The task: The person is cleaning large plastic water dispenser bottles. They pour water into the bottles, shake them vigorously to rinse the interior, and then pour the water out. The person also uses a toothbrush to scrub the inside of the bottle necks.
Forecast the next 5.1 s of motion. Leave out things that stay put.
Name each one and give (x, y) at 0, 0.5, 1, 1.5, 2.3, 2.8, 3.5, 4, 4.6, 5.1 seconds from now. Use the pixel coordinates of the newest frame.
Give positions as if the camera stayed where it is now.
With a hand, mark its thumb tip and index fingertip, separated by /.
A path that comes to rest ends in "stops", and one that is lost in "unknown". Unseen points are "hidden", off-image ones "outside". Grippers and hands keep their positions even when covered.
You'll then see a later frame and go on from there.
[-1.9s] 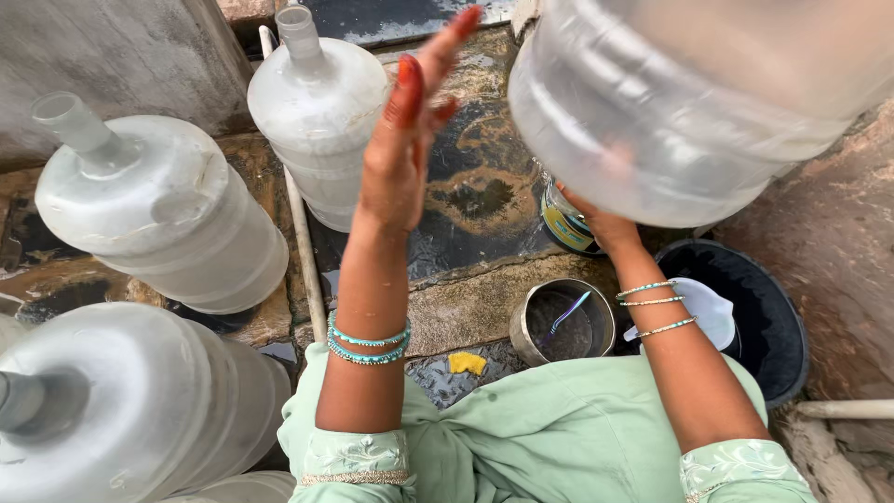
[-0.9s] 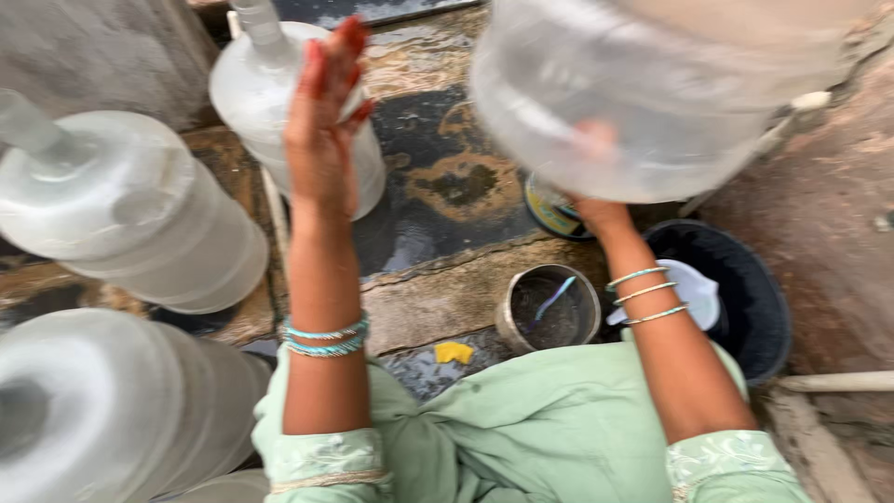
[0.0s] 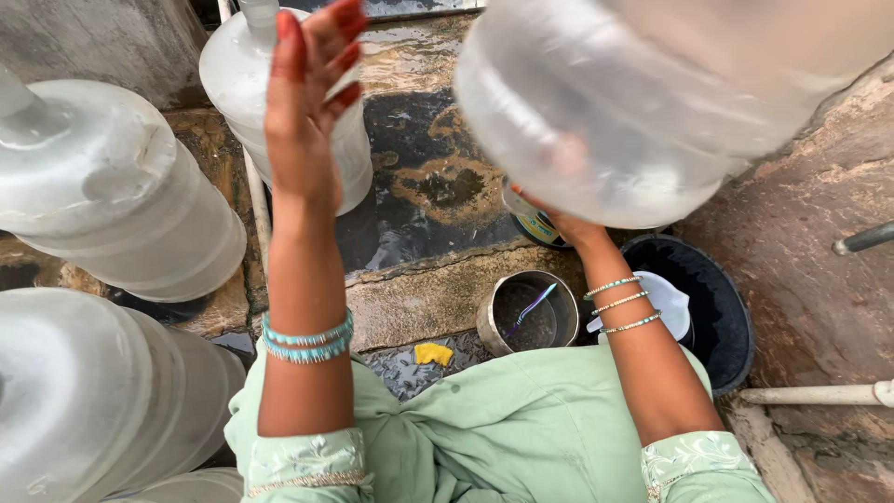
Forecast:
large clear plastic water bottle: (650, 91) (514, 81) (573, 76) (590, 83) (399, 97) (626, 73) (594, 79) (630, 56) (500, 43) (561, 34)
left hand: (274, 47)/outside (273, 61)/(351, 31) (285, 66)/(334, 47) (377, 84)/(385, 20) (207, 95)/(253, 38) (312, 64)/(362, 26) (318, 72)/(362, 29) (464, 159)/(494, 152) (460, 161)/(479, 148) (459, 161)/(480, 151)
right hand: (533, 170)/(542, 137) (532, 164)/(545, 130) (523, 168)/(532, 135) (545, 147)/(553, 119) (512, 166)/(521, 135) (549, 139)/(544, 122) (534, 118)/(530, 97) (538, 127)/(528, 115) (499, 155)/(498, 136) (504, 130)/(516, 114)

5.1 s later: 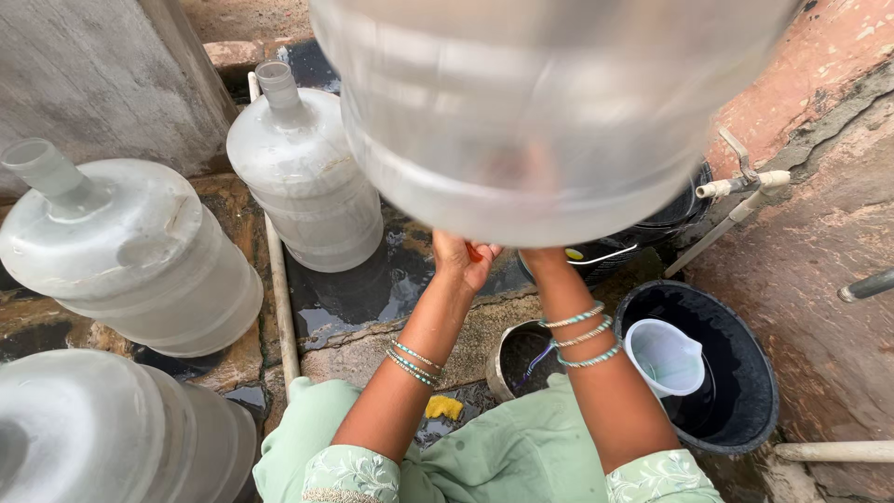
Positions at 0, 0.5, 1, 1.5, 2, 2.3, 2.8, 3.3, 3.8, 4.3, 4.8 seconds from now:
large clear plastic water bottle: (538, 98) (529, 113) (579, 116) (526, 93) (501, 113) (608, 127) (541, 122) outside outside outside hidden
left hand: (456, 211)/(475, 200) (459, 213)/(477, 203) (457, 224)/(473, 213) (448, 223)/(466, 215) (453, 219)/(473, 209) (450, 218)/(470, 206) (456, 212)/(484, 211) (454, 185)/(476, 191) (474, 197)/(485, 203) (475, 207)/(487, 209) (314, 206)/(307, 209)
right hand: (491, 185)/(503, 169) (481, 206)/(492, 191) (489, 203)/(500, 187) (499, 181)/(506, 174) (474, 204)/(481, 198) (507, 217)/(511, 214) (495, 183)/(501, 178) (695, 178)/(677, 167) outside outside outside

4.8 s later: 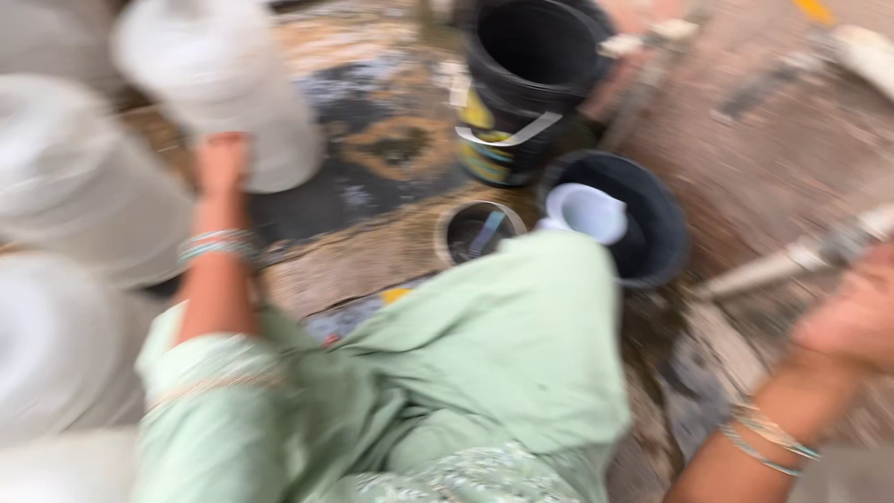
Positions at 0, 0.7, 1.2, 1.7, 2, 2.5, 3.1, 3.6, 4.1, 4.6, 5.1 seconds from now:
large clear plastic water bottle: (223, 84) (223, 84) (227, 67) (298, 132) (350, 179) (352, 171) (375, 155) (399, 167) (396, 170) (394, 168) (389, 168)
handful of small dark pebbles: hidden hidden hidden hidden hidden hidden (501, 234) (546, 150) (529, 116) (509, 113) hidden
left hand: (244, 128)/(239, 133) (192, 50)/(141, 10) (226, 24)/(191, 18) unknown
right hand: (873, 163)/(891, 117) (257, 388)/(233, 373) (437, 145)/(449, 113) (481, 242)/(492, 244) (457, 248)/(463, 235) (454, 258)/(456, 241) (503, 208)/(497, 217) (567, 134)/(559, 132) (561, 94)/(545, 87) (557, 87)/(519, 87) (553, 89)/(494, 96)

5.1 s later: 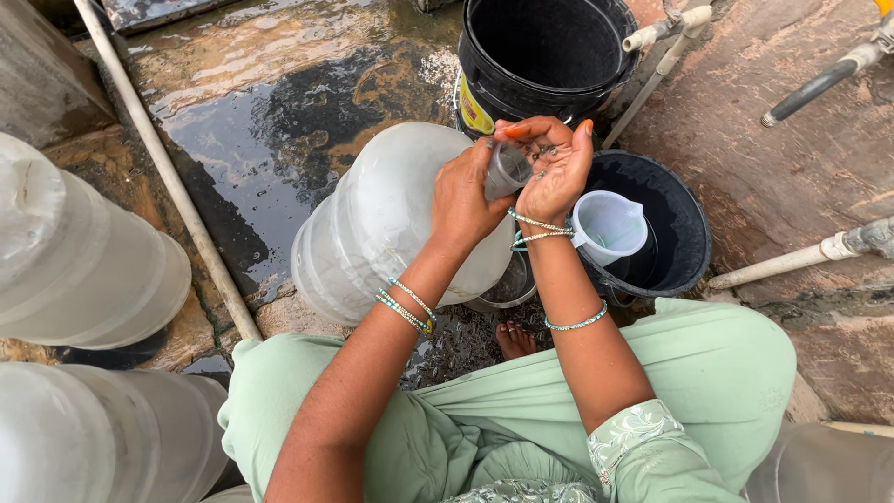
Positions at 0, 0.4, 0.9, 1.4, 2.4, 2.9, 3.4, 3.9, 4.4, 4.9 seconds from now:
large clear plastic water bottle: (395, 224) (394, 218) (337, 214) (339, 213) (270, 142) (297, 194) (324, 210) (324, 219) (351, 232) (372, 230)
purple and teal toothbrush: (491, 259) (491, 259) (491, 259) (491, 259) (491, 259) (491, 259) (500, 276) (495, 260) (463, 114) (364, 202)
left hand: (514, 191)/(498, 144) (500, 193)/(486, 124) (344, 235)/(345, 169) (340, 241)/(345, 175) (294, 144)/(255, 116) (333, 163)/(295, 134) (354, 180)/(325, 140) (355, 193)/(336, 152) (372, 210)/(378, 166) (399, 222)/(418, 176)
right hand: (595, 122)/(520, 132) (611, 119)/(576, 127) (465, 251)/(472, 246) (460, 266)/(463, 258) (441, 172)/(443, 169) (333, 93)/(329, 80) (513, 255)/(508, 248) (518, 264)/(514, 256) (521, 85)/(522, 79) (377, 182)/(385, 167)

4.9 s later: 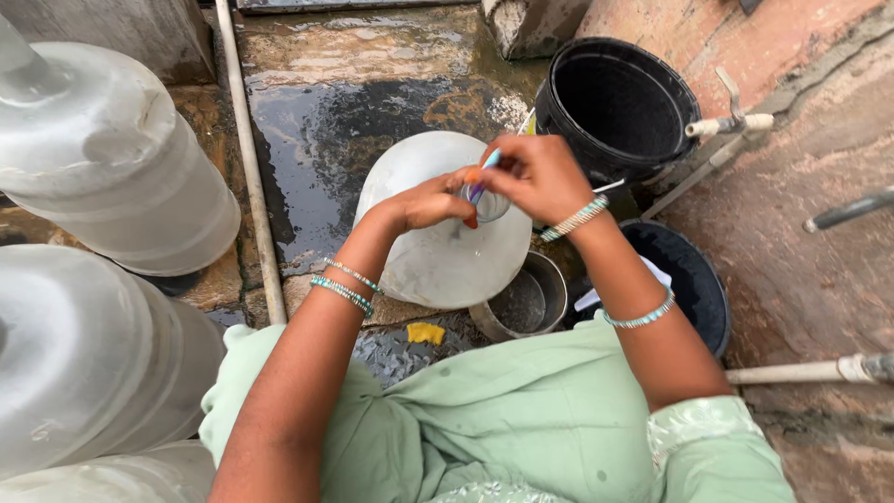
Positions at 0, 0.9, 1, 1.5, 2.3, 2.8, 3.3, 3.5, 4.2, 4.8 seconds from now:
purple and teal toothbrush: (481, 182) (484, 174) (494, 151) (485, 158) (531, 128) (537, 129) (530, 128) (493, 148) (487, 171) (488, 175)
left hand: (472, 219)/(497, 186) (470, 214)/(495, 167) (469, 213)/(495, 170) (470, 208)/(492, 167) (474, 207)/(485, 163) (479, 211)/(482, 160) (472, 222)/(482, 167) (450, 223)/(482, 165) (454, 237)/(477, 172) (451, 237)/(476, 172)
right hand: (478, 175)/(486, 165) (484, 156)/(490, 162) (504, 132)/(503, 136) (497, 127)/(495, 148) (596, 78)/(569, 99) (602, 77)/(576, 96) (584, 84)/(557, 110) (516, 111)/(506, 128) (486, 135)/(490, 161) (483, 149)/(491, 172)

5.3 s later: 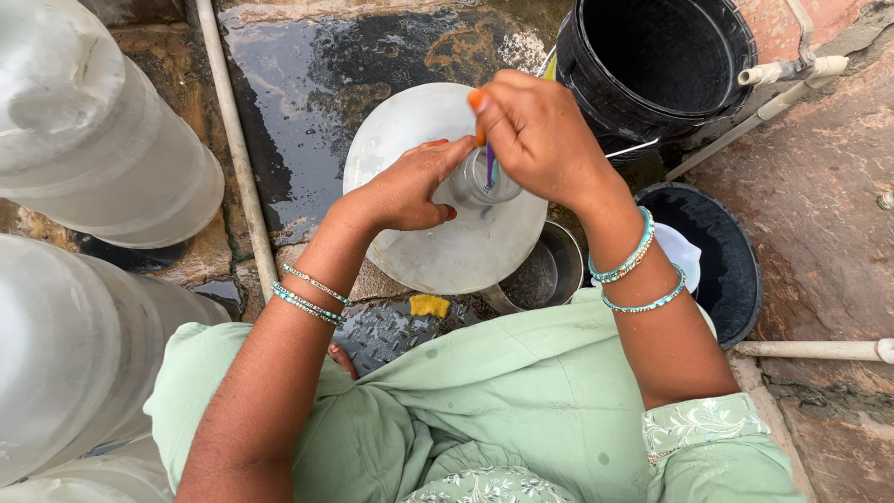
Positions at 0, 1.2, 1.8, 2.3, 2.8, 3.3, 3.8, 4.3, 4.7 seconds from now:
large clear plastic water bottle: (444, 190) (450, 191) (440, 180) (426, 186) (423, 183) (425, 185) (423, 184) (418, 178) (413, 182)
purple and teal toothbrush: (490, 165) (502, 164) (483, 132) (482, 150) (463, 152) (480, 140) (492, 144) (480, 134) (502, 123)
left hand: (451, 221)/(483, 139) (442, 218)/(485, 140) (488, 191)/(472, 120) (458, 215)/(479, 136) (455, 214)/(481, 121) (456, 215)/(481, 144) (467, 207)/(479, 141) (482, 183)/(469, 131) (488, 174)/(464, 128)
right hand: (474, 101)/(488, 125) (502, 133)/(501, 147) (497, 98)/(489, 113) (496, 107)/(485, 128) (463, 110)/(467, 124) (505, 89)/(497, 108) (530, 101)/(512, 112) (513, 97)/(496, 104) (549, 75)/(528, 81)

